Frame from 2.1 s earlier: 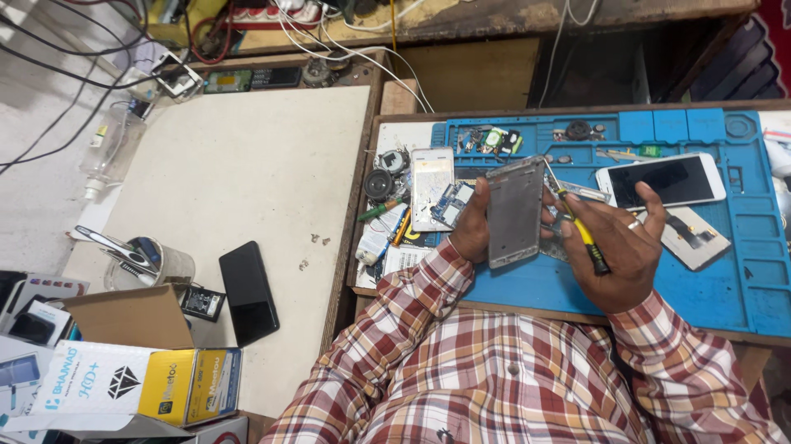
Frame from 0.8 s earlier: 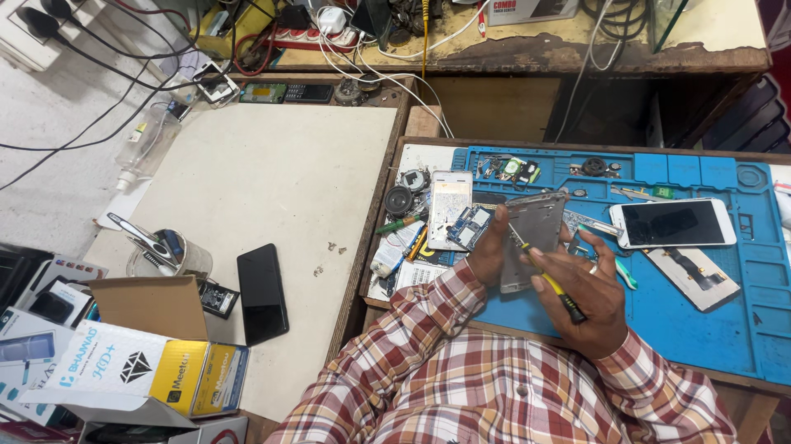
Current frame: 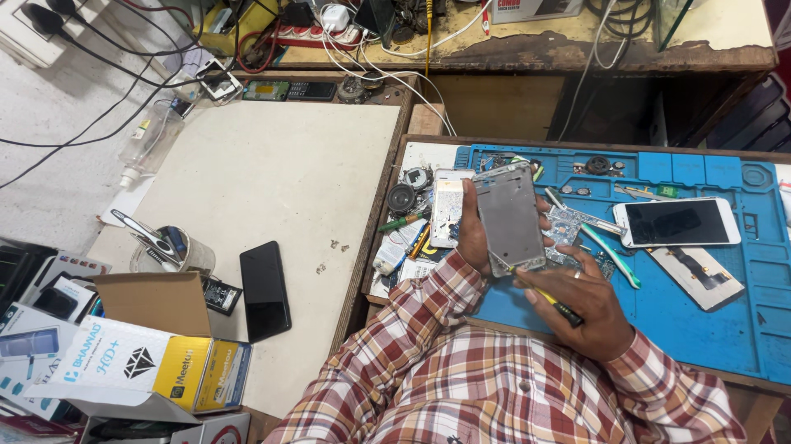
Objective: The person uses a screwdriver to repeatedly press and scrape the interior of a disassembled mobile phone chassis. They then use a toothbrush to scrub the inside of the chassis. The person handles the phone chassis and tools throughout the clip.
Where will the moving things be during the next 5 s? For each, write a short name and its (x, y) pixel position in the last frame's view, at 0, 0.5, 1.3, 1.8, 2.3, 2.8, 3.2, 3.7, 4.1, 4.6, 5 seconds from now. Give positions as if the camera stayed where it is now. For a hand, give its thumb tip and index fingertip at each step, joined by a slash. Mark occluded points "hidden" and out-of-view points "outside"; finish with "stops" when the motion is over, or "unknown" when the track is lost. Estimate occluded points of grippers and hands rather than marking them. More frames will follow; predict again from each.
gray phone chassis: (509, 218) (509, 211) (509, 213) (493, 203) (525, 223) (533, 234) (532, 236) (532, 235) (532, 231) (513, 216) (490, 201)
yellow and black screwdriver: (540, 291) (553, 292) (592, 272) (557, 266) (577, 240) (569, 246) (568, 245) (552, 253) (548, 259) (534, 274) (541, 281)
left hand: (460, 184)/(532, 177) (459, 184)/(531, 180) (464, 186)/(531, 182) (438, 175)/(503, 162) (484, 180)/(551, 187) (506, 193)/(557, 203) (502, 198)/(543, 212) (499, 195)/(537, 198) (494, 191)/(537, 199) (466, 189)/(533, 178) (440, 188)/(502, 165)
right hand: (533, 299)/(518, 275) (547, 297)/(530, 283) (579, 277)/(568, 265) (547, 263)/(545, 241) (565, 240)/(569, 215) (559, 246)/(561, 224) (556, 248)/(555, 224) (543, 262)/(539, 234) (539, 266)/(534, 238) (530, 282)/(517, 255) (532, 287)/(515, 264)

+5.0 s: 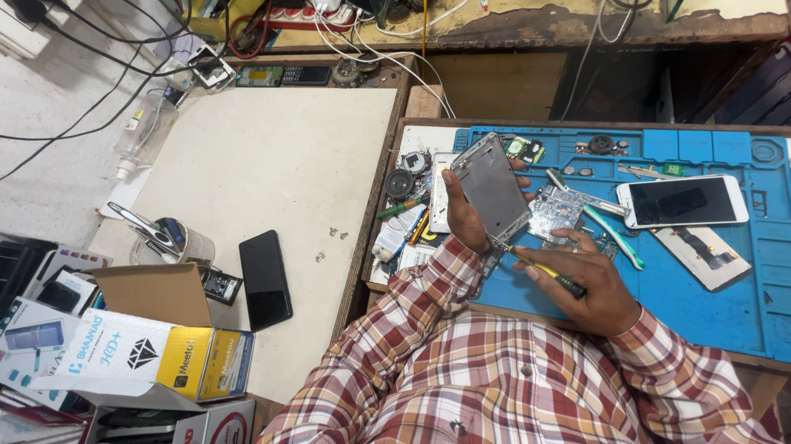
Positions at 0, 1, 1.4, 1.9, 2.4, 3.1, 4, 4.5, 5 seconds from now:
gray phone chassis: (491, 189) (484, 185) (498, 190) (538, 218) (542, 233) (538, 227) (536, 228) (526, 213) (504, 198)
yellow and black screwdriver: (544, 269) (568, 255) (567, 251) (602, 229) (572, 248) (571, 243) (573, 236) (589, 231) (562, 262)
left hand: (439, 176)/(503, 151) (432, 165)/(495, 147) (444, 164)/(507, 148) (506, 171)/(571, 181) (524, 187)/(559, 204) (514, 186)/(544, 192) (514, 184)/(552, 198) (496, 183)/(549, 180) (470, 178)/(517, 159)
right hand: (534, 275)/(517, 253) (556, 256)/(550, 239) (553, 250)/(548, 230) (590, 230)/(592, 206) (565, 247)/(564, 222) (560, 248)/(557, 222) (565, 241)/(564, 216) (579, 231)/(577, 207) (546, 259)/(543, 243)

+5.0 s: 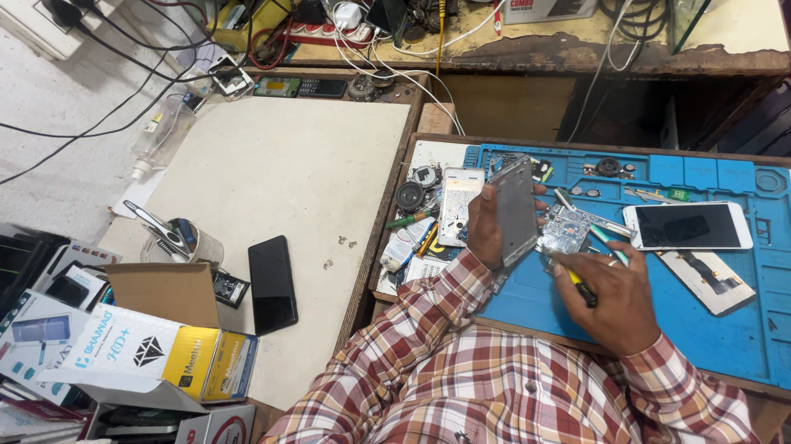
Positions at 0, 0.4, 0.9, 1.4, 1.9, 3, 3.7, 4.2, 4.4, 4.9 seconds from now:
gray phone chassis: (515, 211) (516, 211) (530, 224) (547, 240) (551, 251) (547, 239) (547, 242) (550, 247) (547, 246) (545, 242)
yellow and black screwdriver: (572, 276) (559, 286) (553, 284) (581, 266) (610, 247) (598, 258) (599, 255) (589, 258) (593, 253) (581, 263)
left hand: (484, 190)/(530, 174) (484, 188)/(530, 176) (491, 184)/(556, 189) (522, 195)/(561, 211) (527, 198)/(560, 214) (526, 192)/(569, 218) (525, 196)/(563, 218) (532, 201)/(563, 216) stops
right hand: (556, 273)/(553, 257) (544, 282)/(538, 270) (556, 272)/(531, 278) (598, 249)/(565, 250) (625, 242)/(598, 227) (586, 262)/(597, 233) (584, 255)/(592, 228) (578, 259)/(581, 230) (585, 259)/(581, 230) (569, 265)/(568, 237)

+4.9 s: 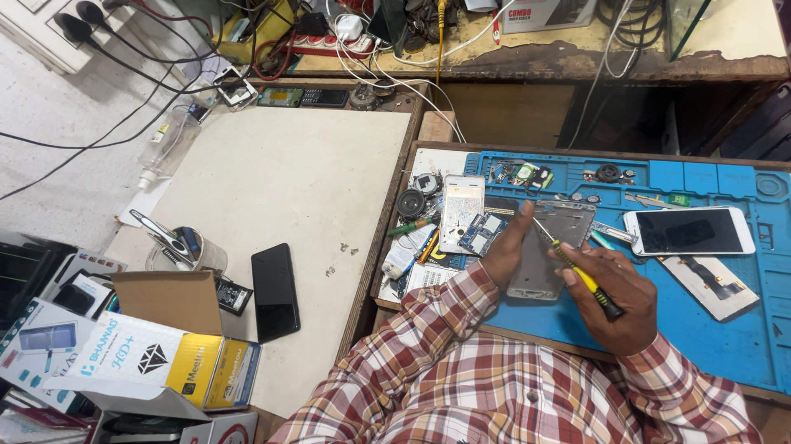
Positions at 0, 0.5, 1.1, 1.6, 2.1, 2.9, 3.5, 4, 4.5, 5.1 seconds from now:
gray phone chassis: (545, 250) (544, 244) (537, 232) (546, 243) (546, 246) (514, 221) (508, 214) (515, 217) (545, 238) (545, 244)
yellow and black screwdriver: (580, 271) (604, 255) (597, 256) (615, 255) (579, 272) (562, 291) (585, 277) (576, 270) (607, 252) (590, 258)
left hand: (532, 209)/(561, 225) (521, 200)/(571, 221) (509, 197)/(559, 203) (517, 203)/(574, 214) (517, 210)/(565, 218) (468, 196)/(534, 183) (467, 185)/(524, 177) (472, 183)/(530, 179) (517, 194)/(572, 206) (522, 200)/(562, 217)
right hand: (569, 273)/(567, 245) (591, 254)/(594, 230) (588, 260)/(587, 237) (604, 255)/(607, 233) (568, 276)/(563, 249) (555, 298)/(538, 282) (571, 280)/(569, 268) (564, 269)/(560, 248) (593, 250)/(596, 227) (580, 259)/(581, 235)

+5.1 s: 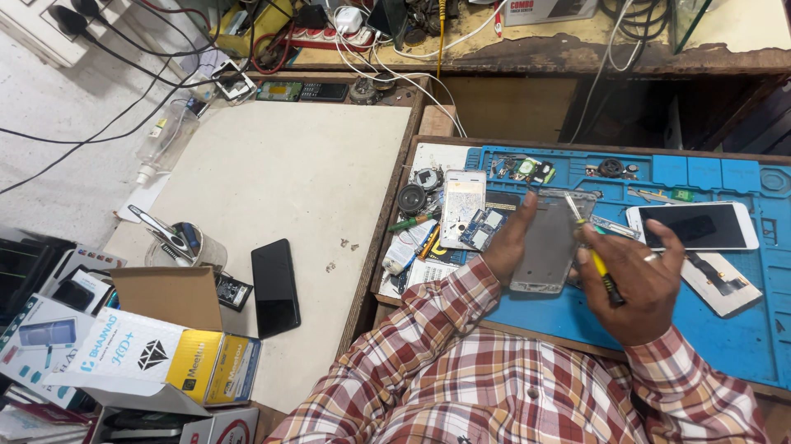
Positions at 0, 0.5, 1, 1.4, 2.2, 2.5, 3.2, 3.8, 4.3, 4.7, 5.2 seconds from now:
gray phone chassis: (549, 241) (551, 248) (549, 248) (549, 241) (553, 240) (561, 251) (519, 210) (510, 204) (556, 243) (504, 199) (494, 185)
yellow and black screwdriver: (596, 255) (585, 260) (586, 261) (595, 258) (612, 255) (587, 267) (580, 294) (591, 287) (630, 209) (621, 268) (573, 300)
left hand: (526, 196)/(567, 213) (531, 201)/(565, 216) (527, 202)/(569, 215) (522, 198)/(569, 210) (519, 195)/(580, 210) (531, 205)/(575, 218) (465, 190)/(531, 174) (465, 181)/(527, 171) (528, 195)/(583, 212) (464, 179)/(521, 171) (445, 175)/(500, 154)
right hand: (585, 256)/(586, 232) (574, 263)/(574, 238) (574, 265)/(572, 237) (586, 253)/(586, 229) (599, 252)/(602, 227) (577, 268)/(576, 242) (574, 303)/(556, 286) (582, 278)/(578, 262) (602, 253)/(605, 228) (603, 265)/(598, 245) (606, 296)/(581, 267)

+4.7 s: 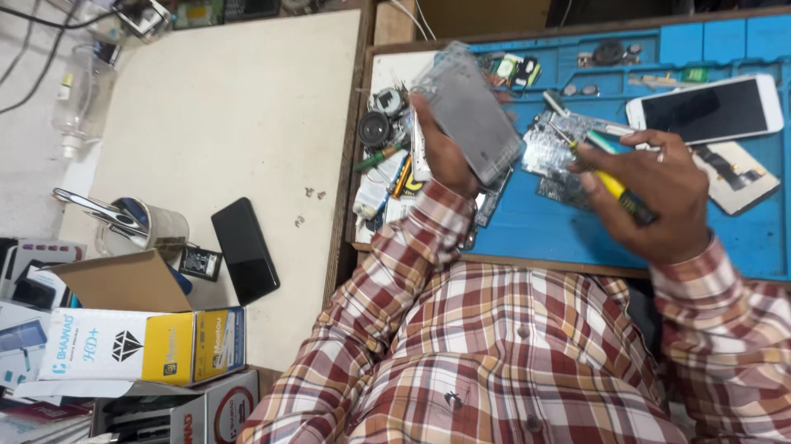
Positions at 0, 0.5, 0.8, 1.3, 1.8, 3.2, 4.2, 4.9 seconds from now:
gray phone chassis: (468, 115) (454, 100) (477, 106) (495, 123) (512, 142) (512, 153) (496, 128) (476, 122)
yellow and black screwdriver: (603, 176) (552, 220) stops
green and white toothbrush: (601, 142) (601, 142) (614, 142) (652, 155) (665, 114) (579, 119) (563, 135) (555, 184)
left hand: (418, 99)/(485, 77) (392, 97)/(456, 59) (408, 89)/(482, 56) (430, 80)/(492, 47) (462, 92)/(528, 65) (475, 90)/(546, 82) (450, 81)/(499, 52) (425, 85)/(488, 67)
right hand: (582, 177)/(576, 154) (588, 209)/(559, 182) (617, 163)/(635, 146) (678, 141)/(687, 138) (692, 125)/(688, 118) (598, 158)/(592, 133) (582, 171)/(579, 149) (581, 209)/(576, 182)

